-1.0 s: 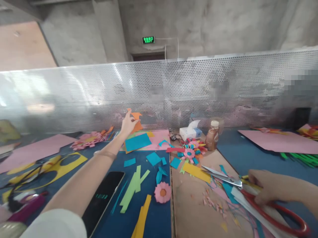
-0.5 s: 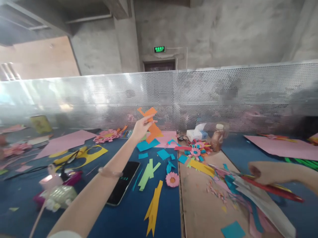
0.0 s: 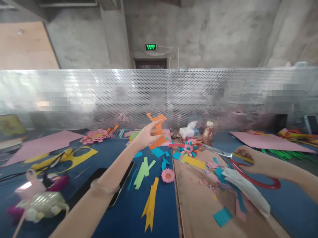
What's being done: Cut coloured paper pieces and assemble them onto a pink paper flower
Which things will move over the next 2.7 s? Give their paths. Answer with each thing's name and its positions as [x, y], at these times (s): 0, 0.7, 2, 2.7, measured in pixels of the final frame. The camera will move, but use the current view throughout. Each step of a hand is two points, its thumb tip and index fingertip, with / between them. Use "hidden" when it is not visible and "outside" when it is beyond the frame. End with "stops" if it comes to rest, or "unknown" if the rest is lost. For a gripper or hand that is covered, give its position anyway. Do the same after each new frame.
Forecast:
red and yellow scissors: [236, 159] [171, 123] [199, 137] [201, 141]
notched orange paper sheet: [158, 131] [167, 144] [162, 128] [172, 136]
left hand: [161, 135]/[163, 120] [167, 129]/[173, 134] [169, 132]/[158, 111] [176, 142]/[158, 129]
right hand: [236, 161]/[234, 153] [169, 132]/[178, 120] [181, 140]/[185, 141] [186, 143]/[189, 143]

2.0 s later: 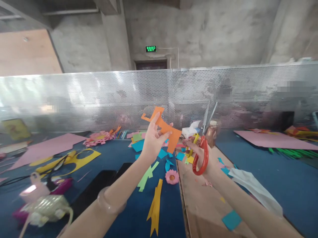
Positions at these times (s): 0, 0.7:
notched orange paper sheet: [164, 128] [176, 136]
left hand: [172, 132]/[160, 110] [179, 142]/[160, 129]

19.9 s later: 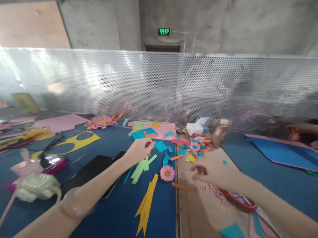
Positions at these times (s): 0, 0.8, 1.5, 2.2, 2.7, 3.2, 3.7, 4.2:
small orange paper strip: [184, 187] [161, 167] [149, 158] [155, 148] [166, 155] [167, 158] [165, 161] [164, 157]
left hand: [156, 142]/[153, 150] [146, 140]/[146, 146] [141, 154]/[145, 152] [150, 151]/[154, 151] [163, 156]/[164, 158] [165, 154]/[165, 159] [167, 159]/[164, 160] [166, 157]/[161, 154]
right hand: [196, 173]/[194, 172] [158, 162]/[163, 163] [147, 154]/[149, 153] [152, 142]/[155, 143] [170, 154]/[169, 154] [173, 159]/[170, 156] [171, 165]/[167, 159] [176, 150]/[175, 147]

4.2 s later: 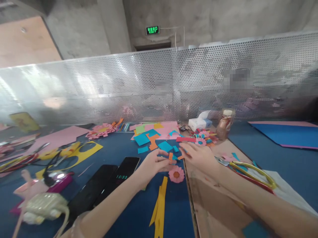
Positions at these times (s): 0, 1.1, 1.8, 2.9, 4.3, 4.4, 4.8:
small orange paper strip: [171, 157] [166, 153] [169, 154] [172, 158] [169, 153] stops
small orange paper strip: hidden [183, 145] [177, 155] [176, 159] [177, 154] stops
left hand: [173, 158]/[168, 155] [168, 153]/[166, 154] [171, 157]/[169, 156] [174, 161]/[172, 161] [172, 155]/[170, 155] stops
right hand: [183, 149]/[181, 146] [184, 146]/[183, 148] [176, 150]/[171, 148] [180, 159]/[171, 152] [176, 155]/[176, 155] stops

